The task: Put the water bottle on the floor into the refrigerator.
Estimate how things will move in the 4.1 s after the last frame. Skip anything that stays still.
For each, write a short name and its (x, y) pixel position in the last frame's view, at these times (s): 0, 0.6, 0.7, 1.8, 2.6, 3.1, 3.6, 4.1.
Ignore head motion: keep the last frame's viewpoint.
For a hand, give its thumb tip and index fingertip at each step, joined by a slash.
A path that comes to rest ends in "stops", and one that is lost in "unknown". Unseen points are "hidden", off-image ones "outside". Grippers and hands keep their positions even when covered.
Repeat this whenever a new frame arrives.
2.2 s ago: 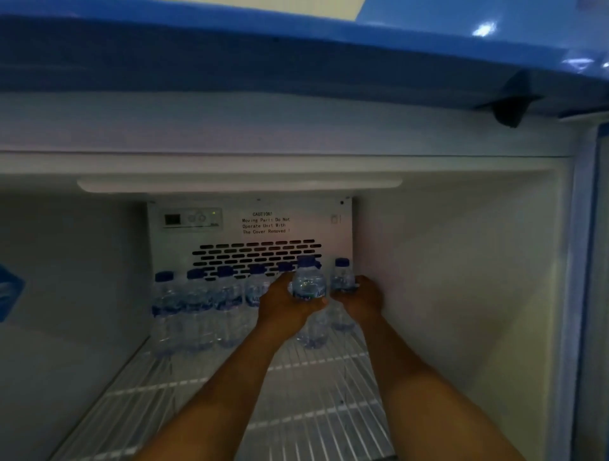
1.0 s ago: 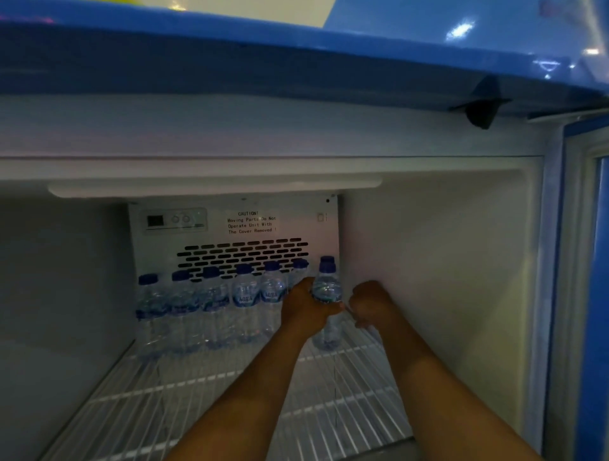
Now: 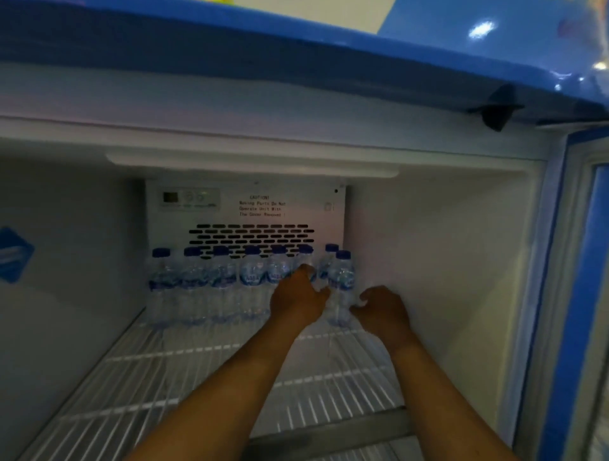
left hand: (332, 285)/(313, 269) outside outside unknown
right hand: (352, 307)/(363, 302) outside outside unknown

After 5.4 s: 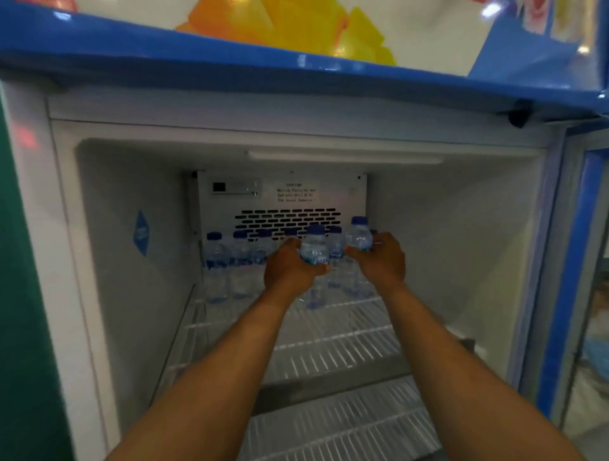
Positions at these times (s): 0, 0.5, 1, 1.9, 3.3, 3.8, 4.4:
clear water bottle with blue cap: (359, 257) (349, 261) (345, 261) (345, 260) hidden hidden hidden
left hand: (334, 265)/(309, 247) (334, 259)/(316, 246) (336, 264)/(318, 249) (333, 283)/(309, 269) outside unknown
right hand: (345, 247)/(365, 244) (338, 259)/(349, 258) (341, 275)/(354, 272) (341, 273)/(352, 273) outside unknown

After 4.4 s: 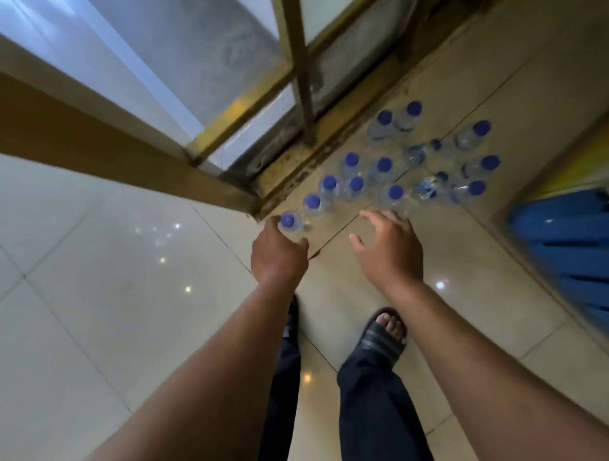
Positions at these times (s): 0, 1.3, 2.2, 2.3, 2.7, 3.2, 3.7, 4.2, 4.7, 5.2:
clear water bottle with blue cap: (293, 223) (337, 228) hidden hidden hidden hidden hidden hidden hidden hidden
clear water bottle with blue cap: (316, 206) (444, 219) hidden hidden hidden hidden hidden hidden hidden hidden
left hand: (306, 237)/(281, 217) (372, 251)/(340, 206) unknown
right hand: (354, 232)/(364, 210) (404, 232)/(457, 197) unknown

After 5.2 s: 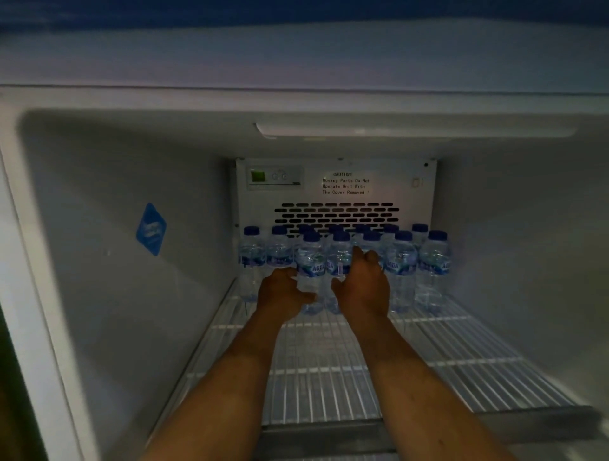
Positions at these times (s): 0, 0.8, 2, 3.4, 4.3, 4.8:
clear water bottle with blue cap: (310, 273) (315, 259) stops
left hand: (323, 298)/(297, 272) (301, 285)/(280, 260) unknown

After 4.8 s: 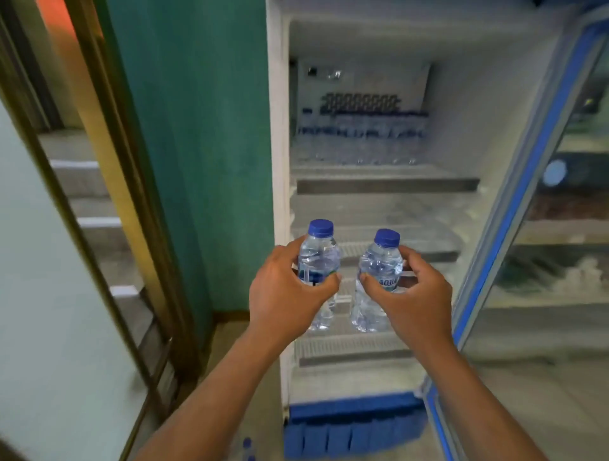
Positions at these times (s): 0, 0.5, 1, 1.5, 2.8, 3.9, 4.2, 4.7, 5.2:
clear water bottle with blue cap: (319, 275) (360, 155) (328, 120) (312, 130) stops
clear water bottle with blue cap: (377, 280) (403, 156) (360, 120) (334, 128) stops
left hand: (338, 274)/(323, 243) (380, 144)/(354, 125) (338, 114)/(326, 101) (315, 125)/(313, 124) (316, 152)/(300, 141) (346, 165)/(333, 136) (340, 231)/(319, 200) (232, 384)/(203, 349) outside/(156, 447)
right hand: (362, 278)/(382, 252) (391, 140)/(414, 132) (351, 110)/(366, 108) (324, 123)/(335, 120) (328, 147)/(336, 142) (356, 154)/(365, 139) (353, 218)/(360, 201) (257, 359)/(262, 333) (201, 454)/(209, 431)

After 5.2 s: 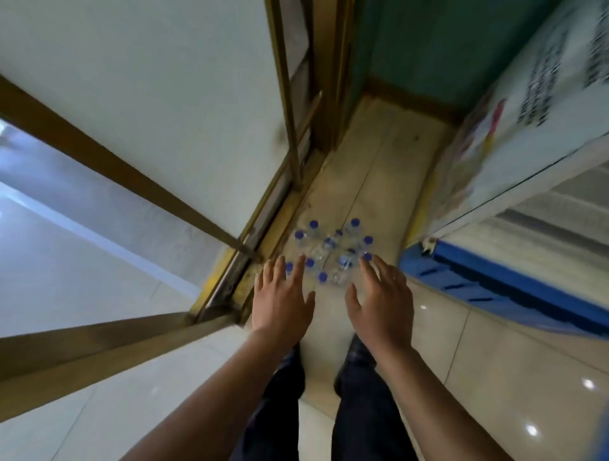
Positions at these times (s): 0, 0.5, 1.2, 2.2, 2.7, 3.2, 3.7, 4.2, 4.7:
left hand: (317, 288)/(300, 247) (309, 279)/(301, 255) (313, 272)/(309, 256) outside unknown
right hand: (351, 283)/(362, 259) (319, 291)/(331, 271) (318, 283)/(328, 271) outside unknown

